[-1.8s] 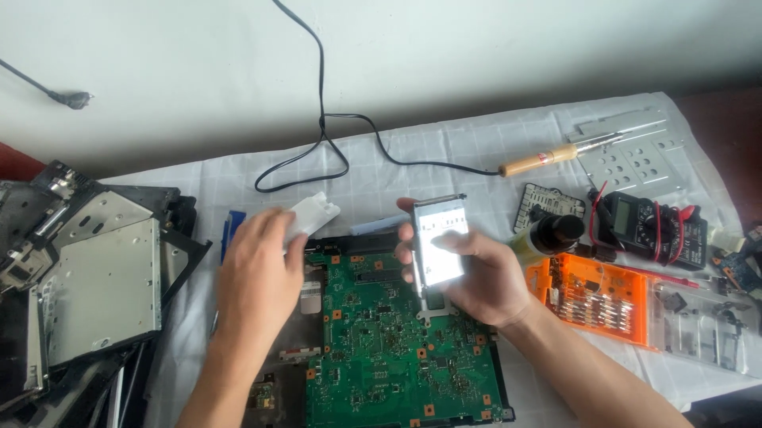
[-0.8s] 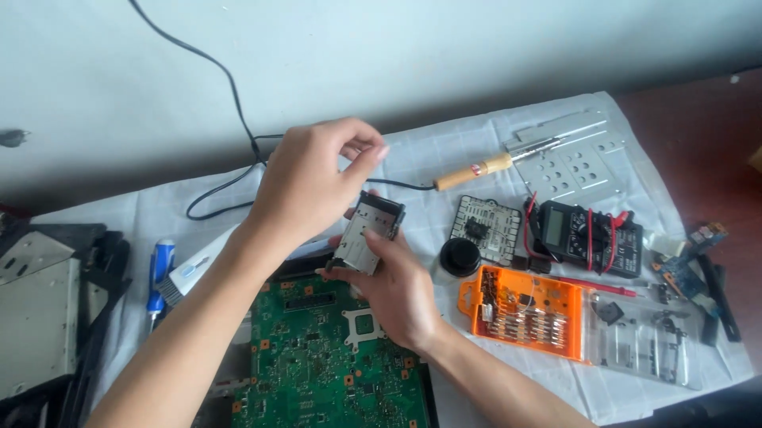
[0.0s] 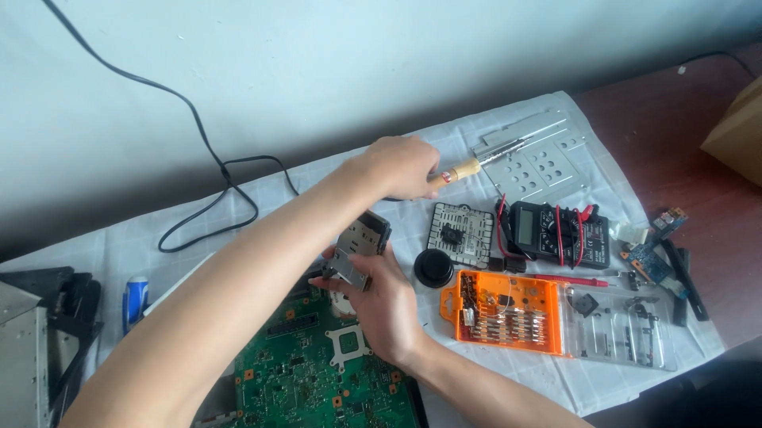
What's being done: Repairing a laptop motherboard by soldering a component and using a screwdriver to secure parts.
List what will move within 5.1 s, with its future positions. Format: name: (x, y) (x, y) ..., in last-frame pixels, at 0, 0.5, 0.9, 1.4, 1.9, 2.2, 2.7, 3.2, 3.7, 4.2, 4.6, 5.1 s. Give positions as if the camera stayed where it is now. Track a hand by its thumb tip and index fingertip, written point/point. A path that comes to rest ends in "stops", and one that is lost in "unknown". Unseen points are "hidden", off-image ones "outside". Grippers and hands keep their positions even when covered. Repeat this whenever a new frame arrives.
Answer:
wooden-handled soldering iron: (474, 165) (469, 171) (289, 158) (143, 257) (166, 292) (149, 311) (124, 344) (137, 347) (122, 356) (133, 350) (134, 348) (143, 341)
metal card slot module with green connector: (360, 247) (358, 255) (350, 259) (343, 263) (328, 275) (331, 274) (336, 274) (324, 275) (308, 285) (301, 292) (300, 291) (300, 285)
left hand: (437, 197)/(422, 184) (439, 185)/(423, 179) (250, 203)/(254, 163) (132, 282)/(107, 271) (136, 301)/(132, 267) (112, 299)/(112, 277) (88, 353)/(82, 341) (108, 366)/(86, 354) (70, 378)/(71, 360) (82, 363)/(83, 348) (86, 360)/(88, 348) (98, 346)/(96, 340)
right hand: (337, 280)/(325, 265) (355, 270)/(338, 251) (348, 280)/(329, 245) (346, 281)/(329, 234) (335, 285)/(306, 241) (324, 279)/(306, 241) (330, 281)/(321, 265) (321, 280)/(309, 277) (292, 325)/(311, 232) (289, 333)/(296, 252) (287, 333)/(293, 254) (292, 327)/(292, 254)

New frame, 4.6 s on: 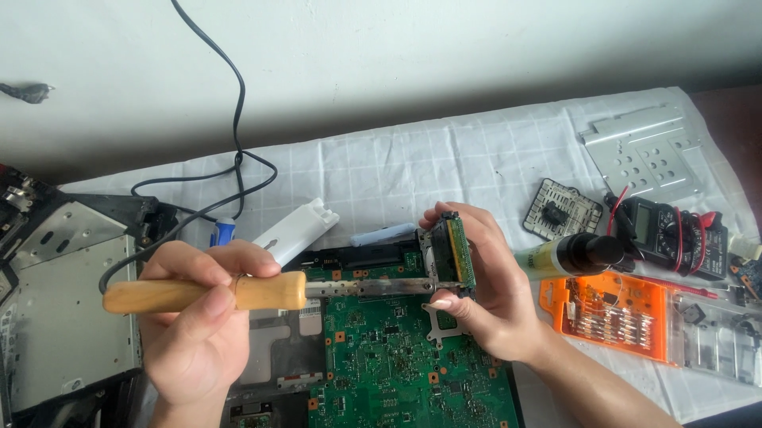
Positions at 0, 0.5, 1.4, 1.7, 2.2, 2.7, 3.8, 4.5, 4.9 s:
wooden-handled soldering iron: (294, 290) (298, 281) (296, 280) (294, 278) (292, 279) (293, 280) (293, 287) (295, 297) (300, 308)
left hand: (221, 296)/(222, 283) (229, 283)/(227, 276) (232, 282)/(227, 277) (228, 281)/(223, 276) (226, 279)/(224, 275) (231, 279)/(227, 275) (224, 300)/(215, 289) (233, 313)/(219, 307) (243, 328)/(229, 326)

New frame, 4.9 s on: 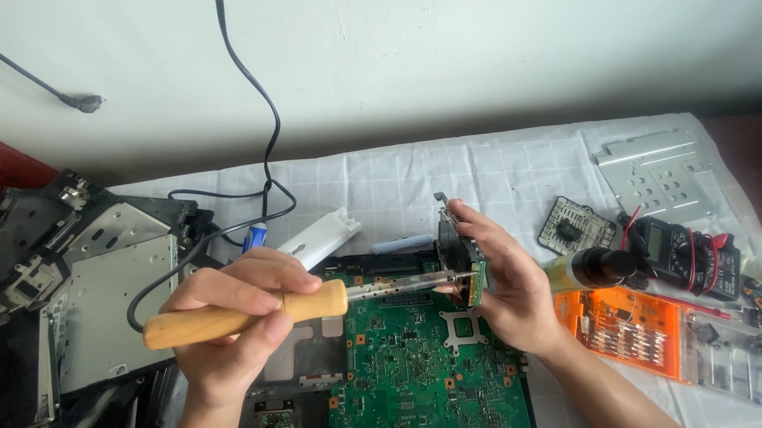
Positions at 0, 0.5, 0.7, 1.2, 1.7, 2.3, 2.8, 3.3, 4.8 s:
left hand: (282, 313)/(269, 310) (287, 316)/(271, 315) (293, 313)/(271, 317) (299, 318)/(275, 326) (298, 326)/(277, 335) (297, 324)/(275, 333) (295, 321)/(275, 331) (297, 323)/(275, 332) (292, 320)/(271, 327)
right hand: (449, 289)/(460, 230) (444, 291)/(460, 228) (442, 291)/(460, 225) (440, 291)/(458, 222) (441, 288)/(457, 217) (459, 274)/(457, 217) (453, 274)/(455, 216) stops

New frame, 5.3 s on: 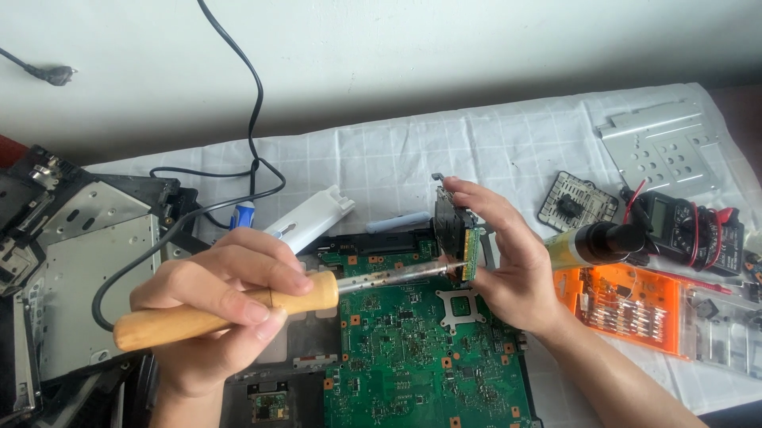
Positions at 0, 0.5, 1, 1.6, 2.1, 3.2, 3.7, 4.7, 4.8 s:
wooden-handled soldering iron: (319, 291) (317, 289) (318, 287) (313, 277) (315, 281) (316, 280) (317, 281) (315, 277) (306, 273)
left hand: (276, 310)/(252, 320) (273, 306)/(249, 313) (274, 305)/(249, 313) (268, 298)/(243, 305) (271, 299)/(246, 306) (270, 300)/(243, 305) (272, 298)/(247, 304) (269, 293)/(249, 301) (248, 291)/(229, 292)
right hand: (443, 258)/(456, 200) (447, 255)/(454, 199) (444, 259)/(456, 199) (435, 270)/(454, 199) (438, 269)/(456, 202) (438, 268)/(458, 203) (439, 268)/(459, 200) (438, 267)/(459, 199) (432, 272)/(455, 198)

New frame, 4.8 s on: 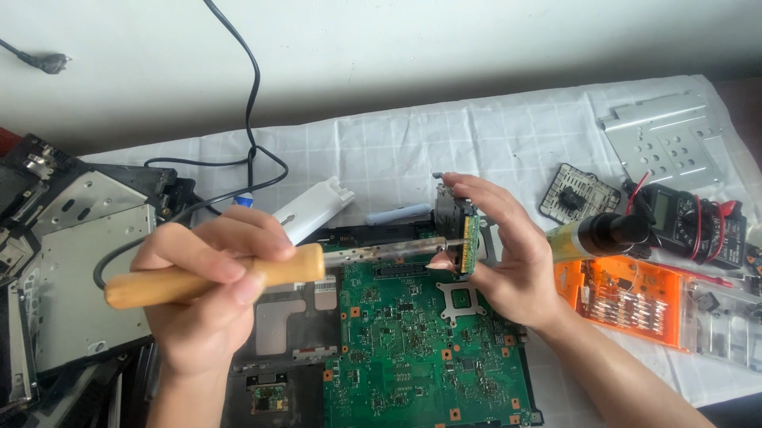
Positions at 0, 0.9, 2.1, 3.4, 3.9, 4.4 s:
wooden-handled soldering iron: (307, 263) (319, 274) (311, 273) (313, 260) stops
left hand: (248, 280)/(229, 281) (272, 293)/(247, 300) (262, 291)/(240, 295) (259, 268)/(239, 267) (255, 265)/(236, 264) (257, 261)/(237, 259)
right hand: (434, 264)/(458, 188) (460, 247)/(465, 191) (471, 245)/(465, 186) (465, 246)/(474, 188) stops

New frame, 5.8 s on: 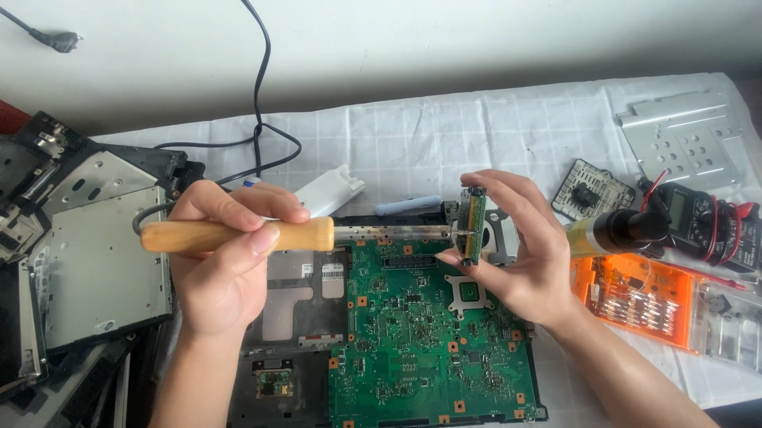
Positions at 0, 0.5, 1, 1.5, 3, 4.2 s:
wooden-handled soldering iron: (320, 234) (323, 243) (303, 240) (306, 241) (313, 249) (296, 244)
left hand: (267, 233)/(251, 231) (268, 238)/(261, 232) (232, 231)/(237, 232) (237, 228)/(236, 230) (249, 230)/(252, 235) (230, 226)/(228, 231)
right hand: (445, 257)/(480, 179) (447, 258)/(478, 184) (446, 260)/(479, 181) (444, 258)/(473, 180) (465, 252)/(474, 178) (464, 245)/(484, 179)

